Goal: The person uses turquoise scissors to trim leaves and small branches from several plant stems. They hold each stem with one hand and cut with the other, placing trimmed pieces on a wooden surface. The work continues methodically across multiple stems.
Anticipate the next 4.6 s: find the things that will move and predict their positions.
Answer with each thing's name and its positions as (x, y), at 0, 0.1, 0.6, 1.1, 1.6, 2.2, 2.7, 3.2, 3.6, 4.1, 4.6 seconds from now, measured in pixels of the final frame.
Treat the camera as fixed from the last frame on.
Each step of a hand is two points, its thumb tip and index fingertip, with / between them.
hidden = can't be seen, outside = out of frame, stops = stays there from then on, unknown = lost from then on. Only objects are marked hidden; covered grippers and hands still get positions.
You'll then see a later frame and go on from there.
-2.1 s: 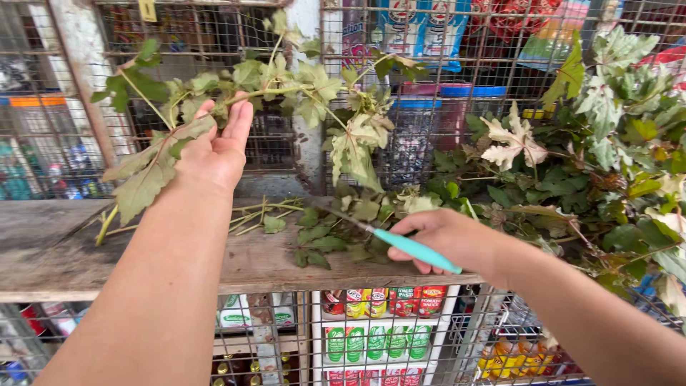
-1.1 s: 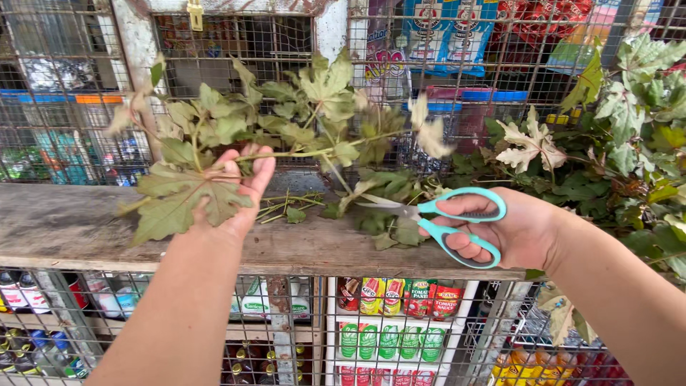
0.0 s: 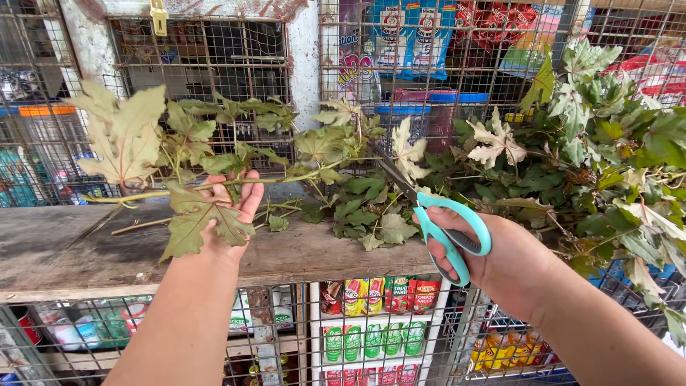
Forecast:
turquoise scissors: (429, 212) (428, 212) (421, 214) (417, 207) (392, 229) (400, 229) (409, 226) (434, 217) (433, 219) (428, 218) (425, 228)
leafy plant stem: (238, 179) (236, 177) (224, 182) (217, 183) (222, 171) (236, 155) (261, 158) (296, 153) (295, 145) (292, 147) (289, 147)
left hand: (196, 182)/(218, 180) (188, 181)/(213, 177) (189, 189)/(201, 183) (202, 190)/(196, 183) (213, 170)/(215, 167) (227, 157)/(223, 152) (269, 154)/(268, 147) (327, 155)/(326, 146) (342, 154)/(342, 144) (339, 157)/(341, 148) (332, 154)/(333, 148)
right hand: (437, 210)/(426, 224) (434, 208)/(424, 232) (429, 213)/(416, 234) (420, 205)/(417, 229) (394, 248)/(397, 235) (410, 226)/(402, 254) (415, 226)/(417, 250) (445, 217)/(448, 249) (438, 220)/(429, 229) (431, 219)/(425, 233) (424, 236)/(424, 245)

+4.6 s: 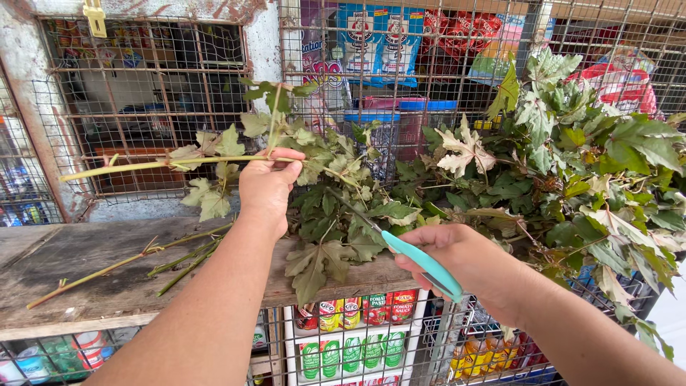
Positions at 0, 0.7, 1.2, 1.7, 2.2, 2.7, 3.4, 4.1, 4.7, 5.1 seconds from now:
turquoise scissors: (397, 243) (388, 224) (375, 209) (371, 249) (383, 259) (394, 215) (378, 220) (387, 287) (423, 216) (403, 221)
leafy plant stem: (252, 159) (183, 108) (158, 180) (145, 198) (160, 207) (98, 191) (101, 208) (226, 242) (256, 237) (269, 221)
left hand: (299, 165)/(300, 159) (161, 106)/(159, 106) (129, 174)/(130, 158) (42, 172)/(73, 148) (56, 193)/(87, 175) outside/(31, 140) (33, 129)/(66, 116) (226, 201)/(235, 197) (269, 170)/(270, 174) (270, 159)/(274, 162)
right hand: (396, 252)/(396, 261) (389, 226)/(388, 243) (372, 200)/(366, 221) (367, 261)/(371, 257) (386, 270)/(388, 268) (391, 218)/(395, 235) (382, 219)/(386, 244) (388, 283)/(372, 284) (439, 209)/(419, 225) (425, 218)/(399, 238)

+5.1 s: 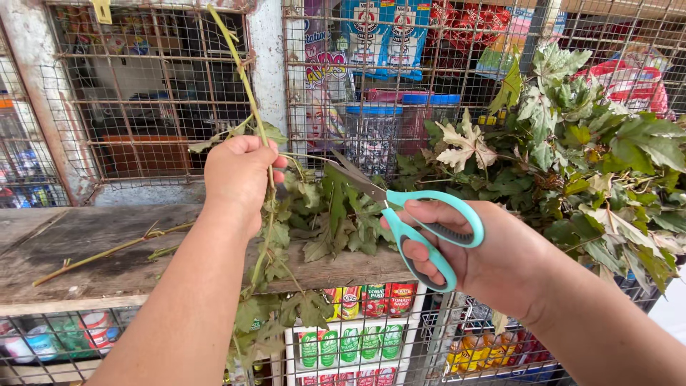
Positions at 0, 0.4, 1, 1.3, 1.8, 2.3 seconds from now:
turquoise scissors: (401, 211) (392, 202) (389, 221) (384, 215) (386, 235) (385, 224)
leafy plant stem: (270, 209) (275, 213) (275, 211) (285, 214) (266, 215) (270, 215)
left hand: (272, 148)/(277, 152) (277, 149)/(281, 148) (278, 151)/(277, 147) (294, 158)/(291, 153) (265, 151)/(268, 148) (274, 159)/(281, 155)
right hand: (422, 209)/(397, 228) (403, 198)/(387, 216) (396, 213)/(384, 234) (392, 212)/(378, 233) (402, 230)/(383, 254) (401, 221)/(383, 242)

